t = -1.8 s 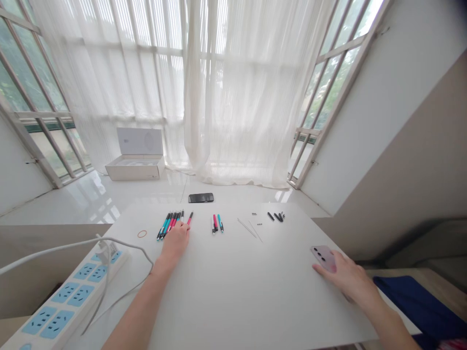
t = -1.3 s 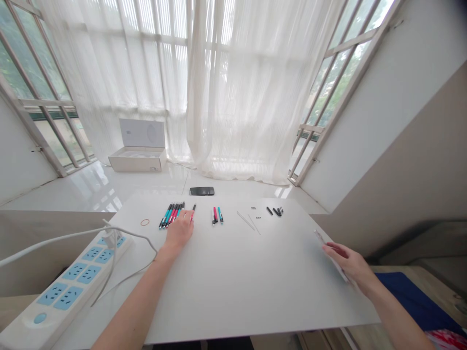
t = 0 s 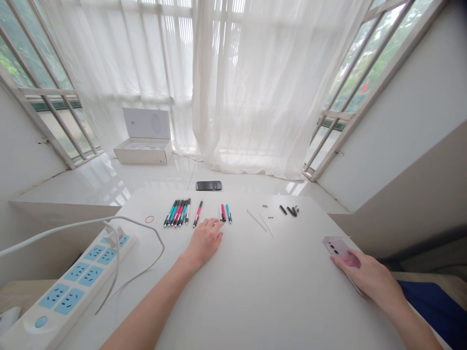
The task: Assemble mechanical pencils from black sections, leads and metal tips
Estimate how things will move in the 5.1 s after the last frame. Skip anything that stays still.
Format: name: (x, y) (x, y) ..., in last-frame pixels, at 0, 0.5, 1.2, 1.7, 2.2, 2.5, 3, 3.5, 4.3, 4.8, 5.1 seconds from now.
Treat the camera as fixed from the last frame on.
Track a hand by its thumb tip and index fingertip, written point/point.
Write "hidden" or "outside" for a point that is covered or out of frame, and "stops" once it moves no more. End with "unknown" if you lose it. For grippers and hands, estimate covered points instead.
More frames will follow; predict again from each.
pink smartphone: (344, 260) (354, 265) stops
white pencil barrel: (220, 214) (216, 220) (213, 223) (220, 232) (232, 234) (230, 234) (231, 236) (231, 235) (227, 234) stops
thin lead refill: (266, 224) hidden hidden (255, 221) (252, 222) (244, 226) (239, 230) (237, 233) stops
small metal spring: (270, 217) (270, 217) (270, 217) (270, 217) (270, 217) (270, 217) (270, 217) (270, 217) (269, 217) (242, 231) (240, 231)
left hand: (219, 234)/(223, 226) (216, 230)/(213, 232) (207, 227)/(212, 224) (221, 227)/(225, 230) (233, 238)/(236, 240) (233, 237)/(236, 243) (234, 237)/(235, 245) (233, 237)/(235, 244) (227, 237)/(224, 243) stops
right hand: (332, 257)/(346, 253) (253, 218)/(251, 218) (257, 220)/(257, 224) (257, 225)/(256, 230) (247, 224)/(250, 225) (240, 229)/(241, 230) (239, 230)/(237, 232) (236, 236)/(235, 239) (274, 217)/(270, 218) (249, 234)/(245, 235) (248, 234)/(244, 235)

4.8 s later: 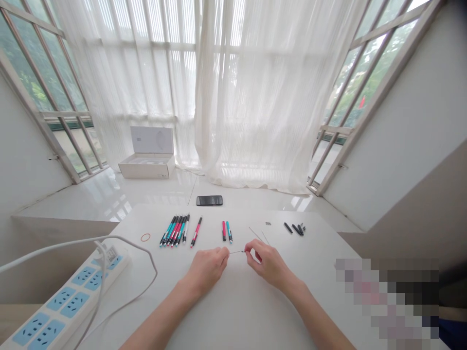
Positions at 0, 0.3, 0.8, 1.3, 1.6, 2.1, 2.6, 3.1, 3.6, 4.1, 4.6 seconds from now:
white pencil barrel: (227, 254) (227, 254) (227, 256) (231, 259) (231, 258) (234, 260) (231, 255) (231, 254) (230, 254) (230, 259) (228, 259)
small metal spring: (243, 252) (241, 252) (239, 254) (234, 259) (236, 258) (240, 261) (237, 254) (237, 253) hidden hidden hidden
black grip section: (288, 228) (288, 228) (288, 228) (288, 228) (288, 228) (287, 228) (284, 227) (248, 251) (244, 253) (241, 257) (237, 258)
left hand: (226, 258)/(224, 264) (226, 258)/(224, 265) (226, 259)/(224, 265) (231, 264)/(228, 268) (230, 263)/(228, 268) (232, 262)/(233, 267) (230, 258)/(232, 263) (230, 257)/(233, 260) (230, 258)/(232, 261) (228, 266)/(239, 257) (230, 262)/(231, 262)
right hand: (250, 256)/(246, 257) (250, 256)/(246, 257) (247, 257)/(243, 259) (239, 262)/(237, 266) (282, 230)/(281, 227) (291, 233)/(290, 235) (283, 232)/(281, 228) (248, 255)/(245, 252) (245, 258)/(242, 255) (240, 261)/(239, 261) (239, 260)/(240, 261)

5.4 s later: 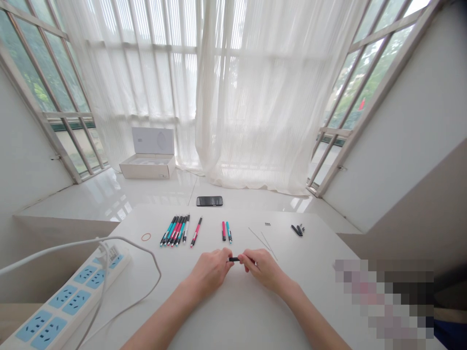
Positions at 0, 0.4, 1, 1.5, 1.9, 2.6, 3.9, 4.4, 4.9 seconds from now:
metal pencil tip: (303, 229) (303, 229) (303, 229) (303, 229) (302, 228) (301, 227) (242, 254) (244, 260) (244, 258)
right hand: (240, 259)/(242, 266) (240, 263)/(238, 261) (273, 230)/(271, 234) (304, 230)/(306, 234) (302, 228)/(307, 234) (301, 226)/(306, 233) (242, 255)/(240, 255) (244, 257)/(246, 266) (246, 258)/(247, 266)

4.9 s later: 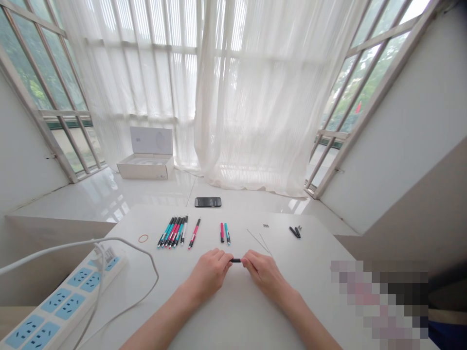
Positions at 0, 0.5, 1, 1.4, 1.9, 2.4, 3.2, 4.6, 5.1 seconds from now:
white pencil barrel: (229, 261) (229, 258) (229, 256) (234, 255) (205, 230) (195, 230) (193, 235) stops
teal pencil barrel: (227, 233) (227, 233) (227, 233) (227, 233) (227, 233) (227, 233) (217, 242) (225, 249) (225, 248)
thin lead refill: (256, 239) (256, 239) (256, 239) (256, 239) (256, 239) (256, 239) (256, 239) (248, 238) (235, 243)
black grip section: (236, 261) (239, 258) (241, 256) (248, 253) (211, 220) (199, 224) stops
metal pencil tip: (242, 261) (245, 257) (248, 256) (255, 252) (214, 215) (201, 220) stops
left hand: (229, 264)/(233, 263) (229, 260)/(233, 257) (227, 259)/(227, 261) (226, 257)/(229, 259) (202, 240)/(204, 235) (196, 239)/(198, 239) (221, 242)/(224, 246) (222, 255)/(228, 254) (222, 255)/(228, 253)
right hand: (244, 260)/(245, 268) (246, 254)/(254, 270) (249, 255)/(258, 270) (255, 249)/(263, 265) (247, 253)/(248, 265) (231, 251)/(226, 241) (226, 253)/(226, 253) (245, 237)/(246, 238) (239, 240)/(235, 241)

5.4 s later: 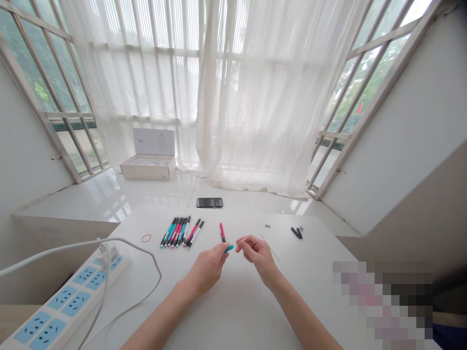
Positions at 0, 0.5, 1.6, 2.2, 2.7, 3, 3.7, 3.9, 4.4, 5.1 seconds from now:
teal pencil barrel: (228, 249) (229, 254) (227, 258) (228, 259) (228, 260) (226, 255) (223, 251) (224, 253) stops
thin lead refill: (236, 245) (234, 251) (237, 257) (238, 257) (238, 259) (234, 253) (231, 250) (230, 252) stops
small metal spring: (267, 227) (267, 227) (267, 227) (267, 227) (268, 230) (267, 228) (235, 249) (231, 252) stops
black grip section: (295, 232) (295, 232) (293, 231) (285, 234) stops
left hand: (226, 256)/(232, 253) (227, 259)/(233, 260) (225, 260)/(227, 265) (226, 261)/(227, 264) (227, 261)/(228, 265) (224, 257)/(224, 261) (222, 254)/(222, 258) (224, 256)/(224, 258) stops
right hand: (239, 242)/(237, 246) (234, 249)/(235, 257) (294, 235)/(294, 233) (284, 235)/(285, 232) (273, 232)/(271, 232) (269, 231)/(267, 232) (239, 249)/(236, 252) (236, 252)/(234, 254) (245, 243)/(244, 245) (283, 237)/(280, 234)

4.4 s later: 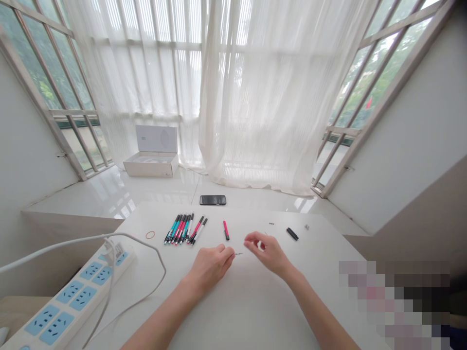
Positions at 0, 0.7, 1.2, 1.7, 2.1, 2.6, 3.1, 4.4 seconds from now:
black grip section: (291, 234) (288, 235) (251, 240) (238, 246) (235, 247) (234, 252) stops
left hand: (231, 257)/(228, 260) (230, 256)/(228, 259) (228, 251)/(226, 254) (228, 251)/(226, 254) (227, 254)/(232, 251) (230, 256)/(230, 255) stops
right hand: (249, 241)/(248, 243) (288, 235)/(285, 232) (256, 235)/(256, 237) (245, 245)/(245, 245) (242, 250)/(240, 248) (240, 249)/(244, 260) (239, 253)/(240, 259) (238, 255)/(237, 257)

